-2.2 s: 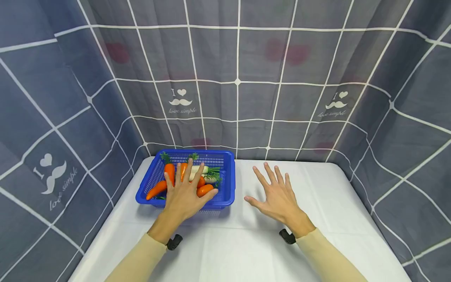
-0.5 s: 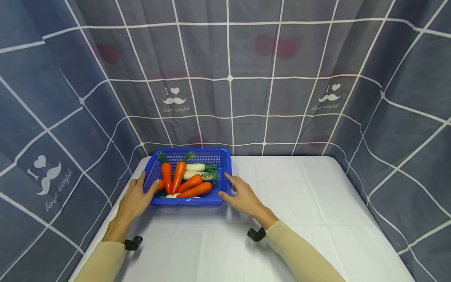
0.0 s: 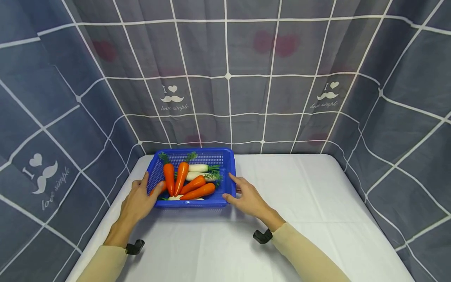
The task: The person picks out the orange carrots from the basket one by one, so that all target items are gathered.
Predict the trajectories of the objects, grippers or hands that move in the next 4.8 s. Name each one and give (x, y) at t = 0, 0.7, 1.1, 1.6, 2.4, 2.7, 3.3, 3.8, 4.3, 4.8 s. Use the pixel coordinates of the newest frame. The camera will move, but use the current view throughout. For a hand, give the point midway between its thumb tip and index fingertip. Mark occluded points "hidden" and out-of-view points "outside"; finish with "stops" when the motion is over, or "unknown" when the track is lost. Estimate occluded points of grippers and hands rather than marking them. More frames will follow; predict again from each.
blue plastic basket: (190, 179) (202, 183) (208, 185) (214, 188) stops
orange carrot: (201, 192) (201, 192) (201, 192) (201, 192) (201, 192) (201, 192) (201, 192) (224, 206) (223, 206) (219, 202)
left hand: (149, 179) (166, 187) (172, 190) (177, 195) (175, 180) (178, 175) stops
right hand: (224, 185) (240, 189) (248, 193) (254, 197) (251, 193) (244, 188) (226, 200) (224, 207) (224, 209) (220, 205)

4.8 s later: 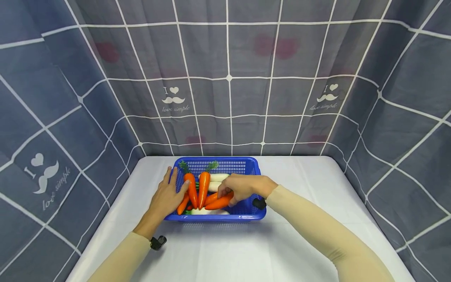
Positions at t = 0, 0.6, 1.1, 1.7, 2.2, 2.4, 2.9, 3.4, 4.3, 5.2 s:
orange carrot: (221, 202) (221, 192) (232, 174) (257, 169) (272, 179) (274, 183) (272, 194) (272, 196) (269, 186) (269, 186)
right hand: (222, 206) (219, 196) (226, 175) (253, 165) (268, 172) (270, 176) (269, 187) (271, 188) (270, 177) (231, 167)

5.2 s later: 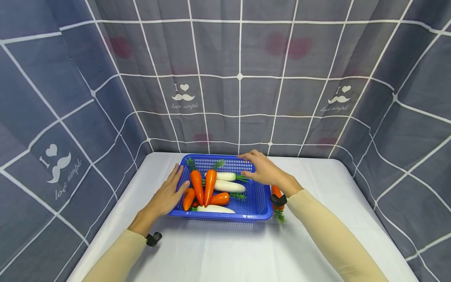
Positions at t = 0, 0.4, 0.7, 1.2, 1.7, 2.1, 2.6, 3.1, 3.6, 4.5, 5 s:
orange carrot: (210, 186) (210, 186) (210, 186) (209, 187) (209, 190) (210, 191) (211, 190) (213, 191) (215, 187) (234, 176) (249, 171)
right hand: (238, 166) (223, 173) (215, 179) (207, 185) (206, 193) (206, 194) (208, 194) (211, 195) (216, 190) (232, 180) (246, 174)

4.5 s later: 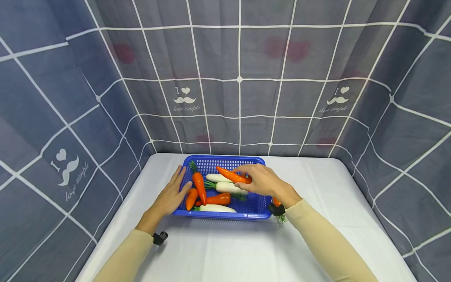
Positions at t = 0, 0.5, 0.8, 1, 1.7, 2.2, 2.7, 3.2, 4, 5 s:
orange carrot: (234, 176) (249, 172) (258, 172) (267, 172) (283, 180) (287, 185) (288, 191) (289, 194) stops
right hand: (232, 181) (246, 174) (256, 173) (263, 171) (279, 174) (283, 179) (284, 184) (284, 187) (285, 188) (288, 189)

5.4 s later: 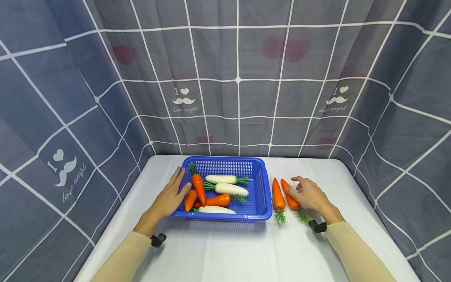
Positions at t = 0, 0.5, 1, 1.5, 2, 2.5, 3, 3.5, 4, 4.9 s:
orange carrot: (199, 188) (199, 188) (199, 188) (199, 188) (199, 188) (199, 188) (200, 190) (203, 189) (203, 185) (217, 178)
right hand: (289, 186) (281, 178) (259, 174) (229, 183) (207, 188) (197, 192) (196, 193) (198, 192) (200, 188) (213, 181)

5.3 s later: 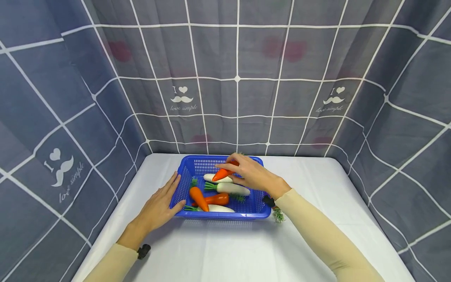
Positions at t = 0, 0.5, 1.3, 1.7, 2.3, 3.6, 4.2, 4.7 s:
orange carrot: (225, 171) (243, 166) (270, 167) (279, 168) (290, 170) (300, 182) (301, 190) (301, 193)
right hand: (221, 174) (239, 169) (265, 167) (276, 169) (287, 170) (298, 180) (299, 188) (298, 188)

